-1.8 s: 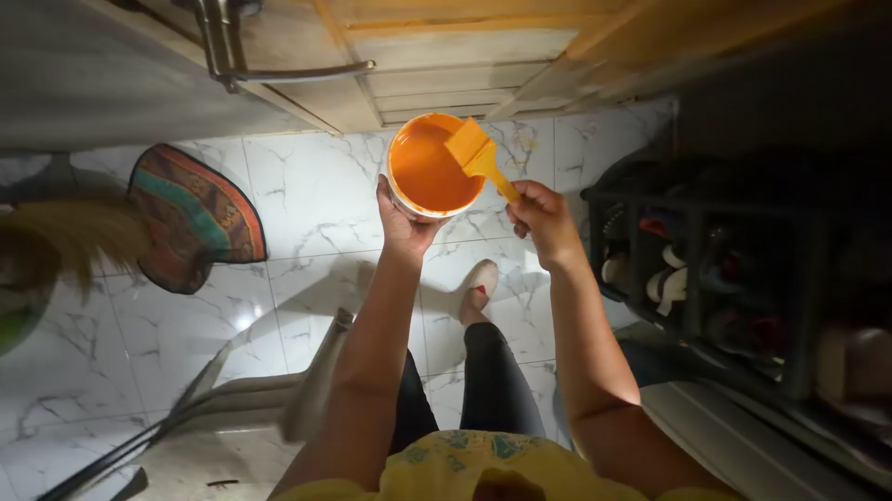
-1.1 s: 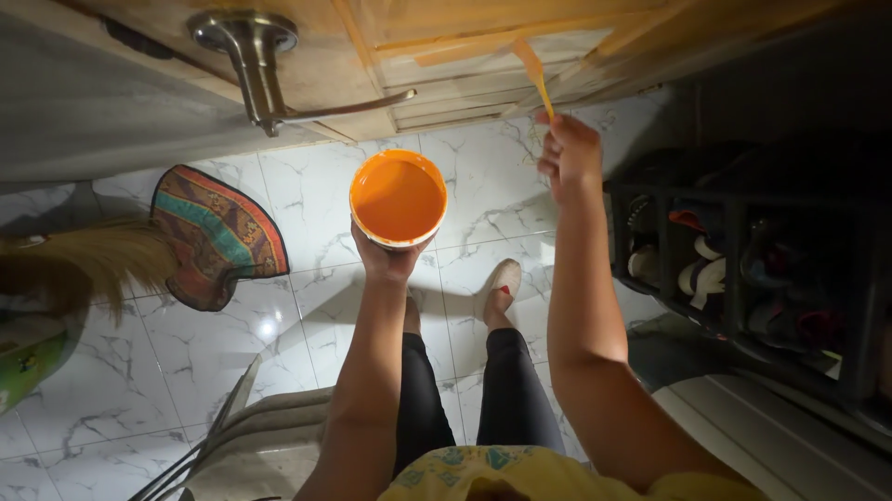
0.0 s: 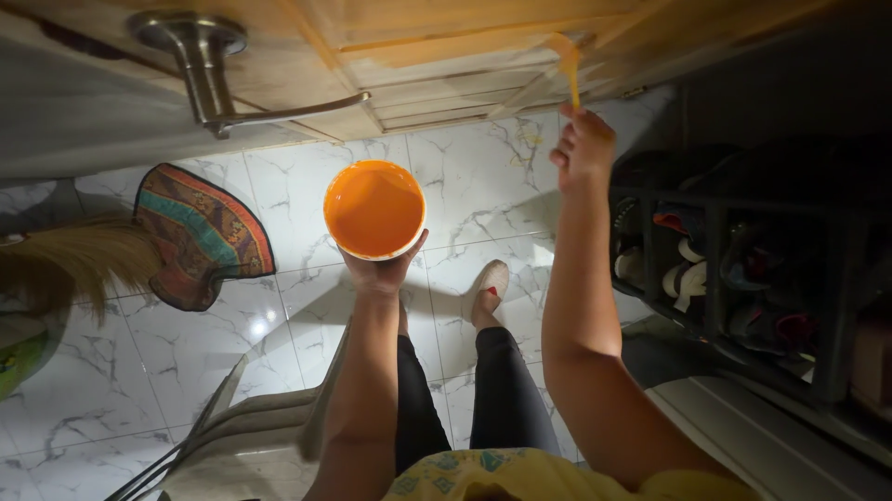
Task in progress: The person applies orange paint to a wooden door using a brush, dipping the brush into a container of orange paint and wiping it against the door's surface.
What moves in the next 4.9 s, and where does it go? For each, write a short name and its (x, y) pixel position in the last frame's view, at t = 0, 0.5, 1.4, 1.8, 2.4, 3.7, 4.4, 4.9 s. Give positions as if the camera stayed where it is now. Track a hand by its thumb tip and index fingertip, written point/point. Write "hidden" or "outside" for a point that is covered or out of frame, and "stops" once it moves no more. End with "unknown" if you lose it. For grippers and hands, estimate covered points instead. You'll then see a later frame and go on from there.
tub of orange paint: (375, 212) (388, 211) (355, 215) (366, 211) (363, 212) (316, 220) (327, 214) (344, 212)
yellow-handled paintbrush: (571, 67) (573, 71) (572, 73) (589, 76) (529, 72) (412, 95) (503, 103) (505, 106)
left hand: (339, 221)/(372, 197) (350, 220)/(386, 196) (319, 221)/(358, 199) (333, 213)/(367, 194) (326, 219)/(364, 198) (286, 224)/(321, 206) (296, 217)/(334, 199) (314, 215)/(351, 199)
right hand: (577, 111)/(564, 111) (575, 105)/(563, 103) (562, 113)/(553, 104) (575, 126)/(566, 113) (521, 114)/(513, 101) (413, 136)/(405, 157) (501, 148)/(489, 134) (511, 140)/(503, 145)

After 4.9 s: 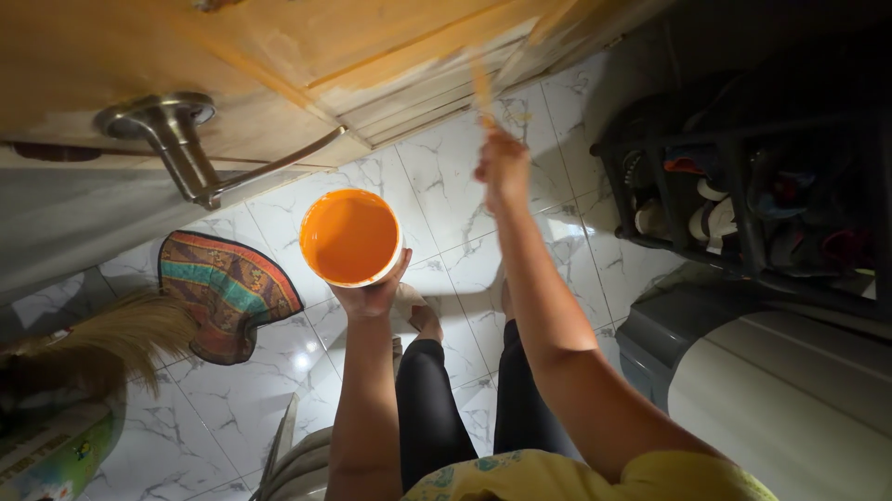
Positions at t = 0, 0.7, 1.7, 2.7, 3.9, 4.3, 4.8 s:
tub of orange paint: (350, 239) (382, 216) (433, 200) (419, 191) (393, 205) (386, 207) (382, 211)
yellow-handled paintbrush: (482, 93) (448, 123) (454, 226) (446, 184) (455, 75) (389, 100) (385, 105)
left hand: (323, 250)/(354, 225) (348, 231)/(377, 204) (380, 230)/(411, 196) (369, 223)/(397, 193) (352, 237)/(374, 206) (345, 239)/(366, 205) (341, 243)/(361, 210)
right hand: (497, 126)/(491, 133) (489, 151)/(476, 158) (481, 231)/(463, 220) (497, 189)/(488, 177) (488, 103)/(476, 103) (423, 120)/(414, 120) (422, 122)/(415, 126)

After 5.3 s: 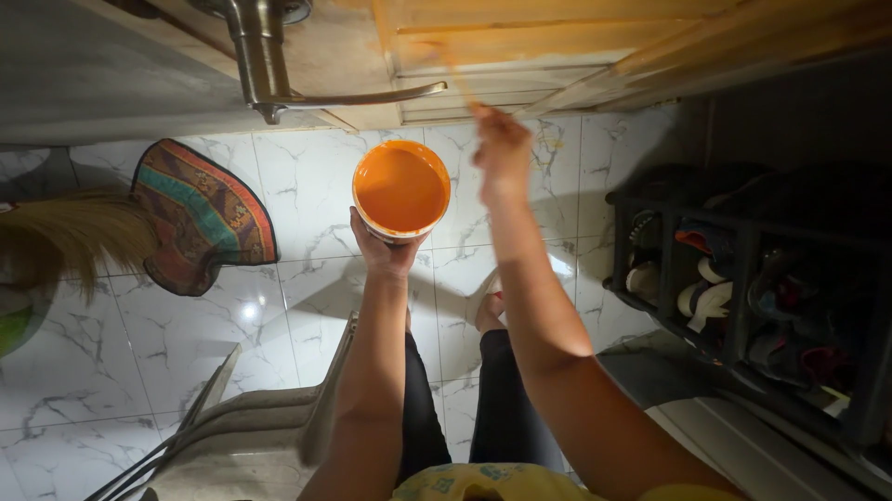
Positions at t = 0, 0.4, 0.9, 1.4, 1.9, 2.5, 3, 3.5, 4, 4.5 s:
tub of orange paint: (400, 191) (397, 192) (397, 191) (409, 189) (432, 192) (452, 192) (455, 197) (405, 201) (389, 192) (392, 185)
yellow-handled paintbrush: (457, 75) (426, 90) (427, 89) (444, 97) (523, 102) (528, 98) (619, 104) (563, 100) (597, 92) (587, 105)
left hand: (349, 208)/(381, 182) (347, 207)/(380, 181) (347, 206)/(380, 180) (361, 203)/(393, 178) (386, 199)/(420, 175) (408, 198)/(440, 177) (414, 199)/(446, 177) (367, 198)/(396, 179) (352, 185)/(387, 168) (353, 181)/(391, 165)
right hand: (486, 111)/(474, 110) (459, 127)/(448, 128) (458, 127)/(449, 131) (477, 137)/(471, 135) (551, 141)/(543, 133) (567, 135)/(558, 131) (621, 151)/(608, 141) (552, 150)/(561, 125) (580, 143)/(589, 124) (575, 149)/(579, 136)

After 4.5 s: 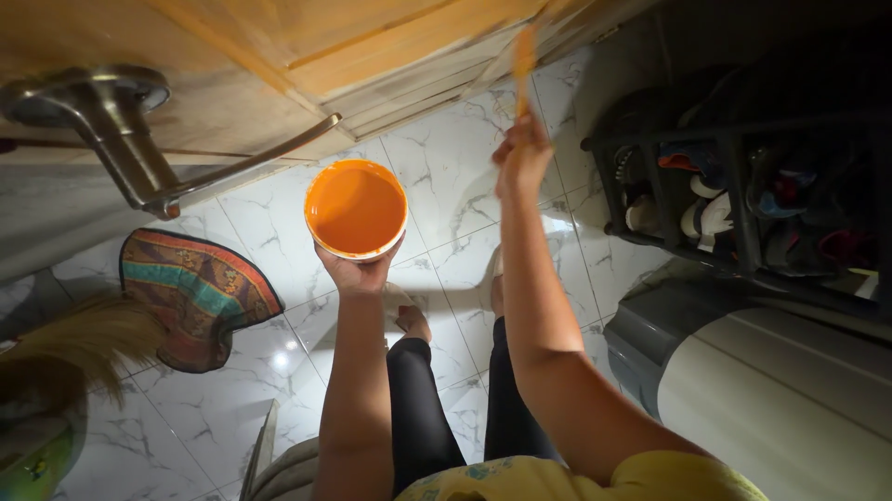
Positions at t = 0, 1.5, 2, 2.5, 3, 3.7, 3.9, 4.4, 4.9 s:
tub of orange paint: (355, 212) (363, 208) (365, 208) (367, 206) (356, 212) (334, 225) (338, 227) (359, 235) (397, 303)
yellow-handled paintbrush: (523, 65) (532, 56) (542, 46) (517, 47) (516, 57) (501, 43) (462, 72) (409, 64) (513, 264)
left hand: (314, 222)/(348, 191) (325, 222)/(356, 194) (330, 221)/(359, 194) (330, 220)/(359, 192) (319, 230)/(348, 202) (302, 242)/(326, 213) (305, 245)/(330, 212) (325, 257)/(348, 225) (337, 330)/(383, 278)
right hand: (526, 114)/(526, 99) (527, 114)/(527, 96) (534, 102)/(533, 81) (518, 97)/(517, 77) (508, 108)/(510, 89) (496, 93)/(487, 88) (478, 131)/(472, 124) (428, 131)/(425, 106) (593, 287)/(577, 295)

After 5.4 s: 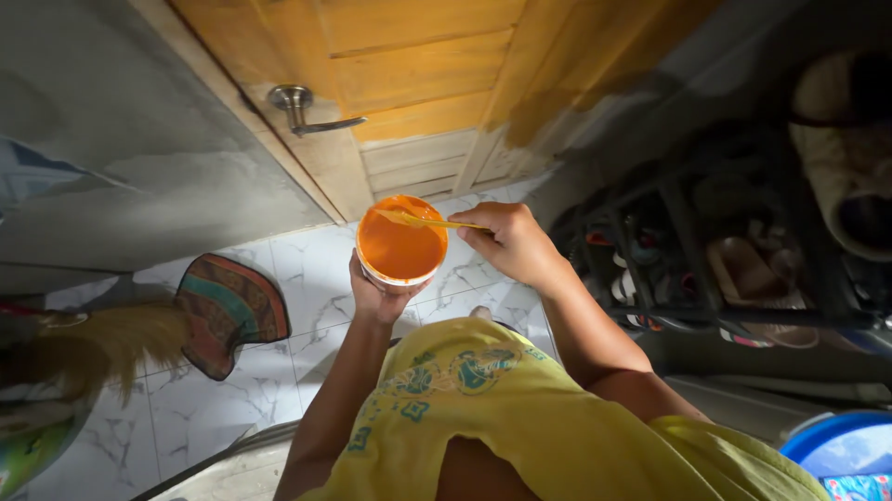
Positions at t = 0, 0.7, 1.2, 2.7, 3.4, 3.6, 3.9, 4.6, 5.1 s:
tub of orange paint: (401, 244) (493, 212) (515, 214) (516, 224) (457, 230) (441, 221) (423, 210) (350, 220) (347, 217)
yellow-handled paintbrush: (425, 221) (563, 194) (563, 201) (572, 209) (498, 200) (469, 203) (453, 181) (387, 171) (393, 169)
left hand: (358, 241)/(397, 221) (443, 222)/(482, 206) (462, 221)/(504, 207) (466, 236)/(502, 225) (415, 241)/(445, 228) (400, 231)/(429, 222) (385, 217)/(413, 210) (328, 222)/(348, 214) (325, 222)/(347, 213)
right hand: (464, 233)/(453, 218) (602, 208)/(595, 192) (605, 222)/(600, 205) (631, 200)/(618, 203) (529, 222)/(522, 220) (501, 217)/(495, 215) (471, 201)/(465, 199) (391, 209)/(392, 197) (405, 206)/(403, 198)

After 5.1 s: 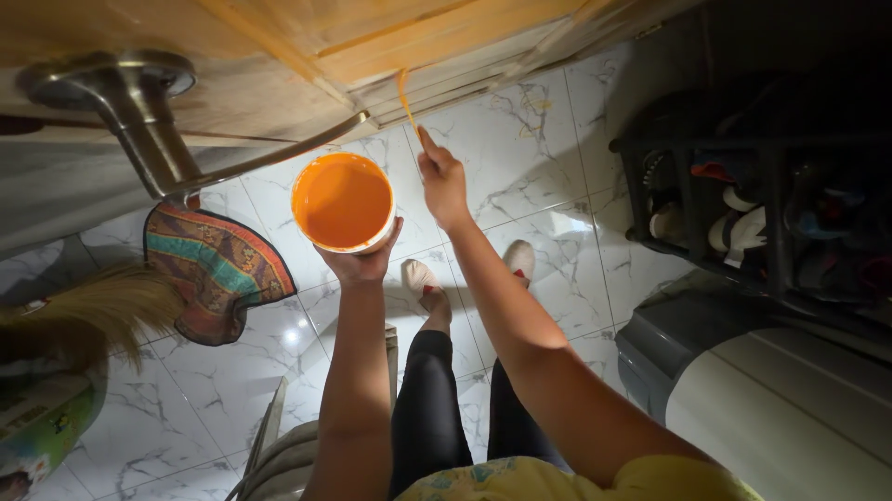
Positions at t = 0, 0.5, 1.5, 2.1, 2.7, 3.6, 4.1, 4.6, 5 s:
tub of orange paint: (343, 203) (367, 207) (358, 228) (318, 236) (311, 235) (328, 241) (337, 238) (342, 233) (343, 230)
yellow-handled paintbrush: (404, 97) (441, 86) (445, 79) (434, 88) (386, 102) (399, 117) (402, 114) (392, 111) (390, 111)
left hand: (311, 220)/(342, 192) (334, 225)/(362, 196) (326, 250)/(349, 215) (284, 257)/(312, 224) (277, 257)/(307, 221) (291, 259)/(320, 225) (299, 259)/(328, 225) (305, 251)/(335, 216) (308, 248)/(337, 214)
right hand: (430, 163)/(425, 149) (449, 141)/(447, 131) (437, 125)/(434, 110) (423, 128)/(419, 119) (387, 152)/(388, 134) (431, 152)/(414, 128) (432, 141)/(415, 126) (432, 147)/(415, 124) (425, 147)/(417, 127)

